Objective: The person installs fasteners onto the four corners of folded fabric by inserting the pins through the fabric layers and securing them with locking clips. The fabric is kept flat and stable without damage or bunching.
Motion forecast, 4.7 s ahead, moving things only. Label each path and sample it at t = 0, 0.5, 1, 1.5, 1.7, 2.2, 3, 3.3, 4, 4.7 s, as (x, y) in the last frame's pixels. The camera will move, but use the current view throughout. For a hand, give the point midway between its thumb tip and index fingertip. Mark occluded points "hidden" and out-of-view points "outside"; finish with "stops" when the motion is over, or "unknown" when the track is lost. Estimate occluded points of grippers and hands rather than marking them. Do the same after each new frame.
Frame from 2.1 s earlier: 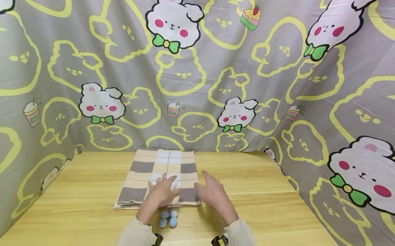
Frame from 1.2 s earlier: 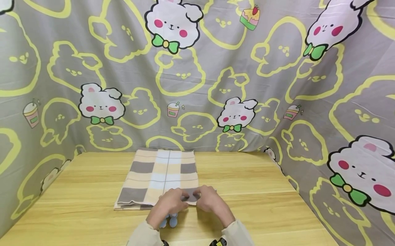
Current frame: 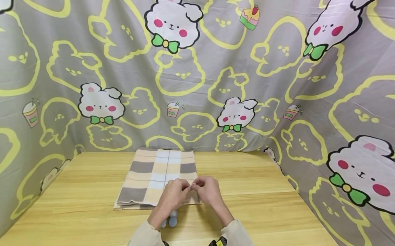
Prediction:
small light blue fastener pin: hidden hidden hidden hidden (215, 199) (215, 199) (213, 190) (212, 183) (201, 183) (195, 186)
right hand: (192, 187) (193, 189) (193, 191) (201, 182) (208, 182) (215, 190) (214, 190) (211, 185) (200, 186) (192, 187)

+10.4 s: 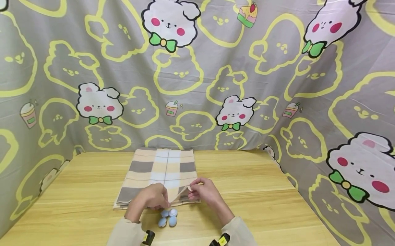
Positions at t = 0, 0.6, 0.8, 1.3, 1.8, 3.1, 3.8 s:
round light blue fastener cap: (165, 214) (164, 214) (164, 211) (174, 177) (182, 181) (186, 181) (189, 182)
left hand: (167, 208) (165, 214) (165, 210) (175, 178) (182, 180) (186, 181) (187, 180)

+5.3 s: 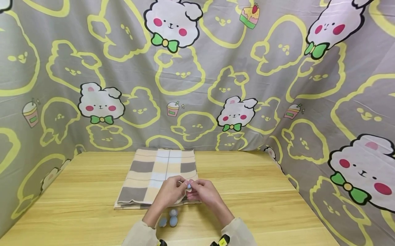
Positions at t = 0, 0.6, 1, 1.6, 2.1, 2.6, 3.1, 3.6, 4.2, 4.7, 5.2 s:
round light blue fastener cap: (189, 185) (189, 183) (189, 183) (176, 171) (143, 165) (139, 174) stops
left hand: (188, 185) (189, 191) (187, 192) (174, 177) (142, 171) (137, 181) (139, 182) (149, 178) (175, 186) (186, 191) (187, 193)
right hand: (188, 186) (189, 184) (189, 184) (195, 177) (194, 184) (193, 188) (193, 192) (190, 199) (193, 200) (192, 190) (191, 189)

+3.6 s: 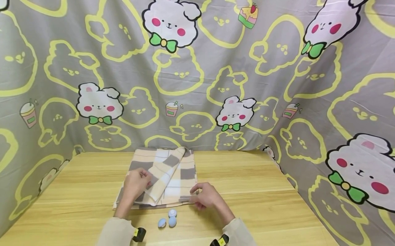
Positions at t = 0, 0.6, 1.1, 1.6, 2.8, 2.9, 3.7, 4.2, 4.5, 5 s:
small light blue fastener pin: hidden hidden hidden hidden (213, 200) (213, 200) (214, 198) (198, 188) (192, 190) (192, 190)
left hand: (148, 179) (174, 186) (185, 191) (186, 193) (181, 187) (181, 187) (181, 188) (181, 188) (182, 189) (184, 190)
right hand: (189, 199) (192, 200) (191, 190) (190, 189) (210, 196) (211, 198) (217, 198) (197, 192) (191, 194) (191, 194)

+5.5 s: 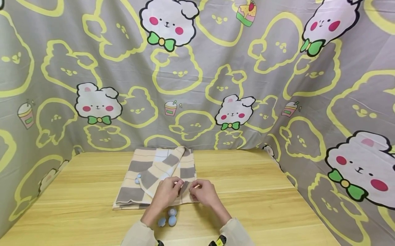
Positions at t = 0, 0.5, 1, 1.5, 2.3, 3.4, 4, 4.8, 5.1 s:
round light blue fastener cap: (172, 213) (172, 213) (172, 213) (172, 213) (172, 213) (172, 213) (172, 213) (181, 180) (183, 180)
left hand: (183, 185) (188, 191) (187, 191) (188, 191) (188, 190) (173, 210) (173, 212) (182, 180) (181, 179)

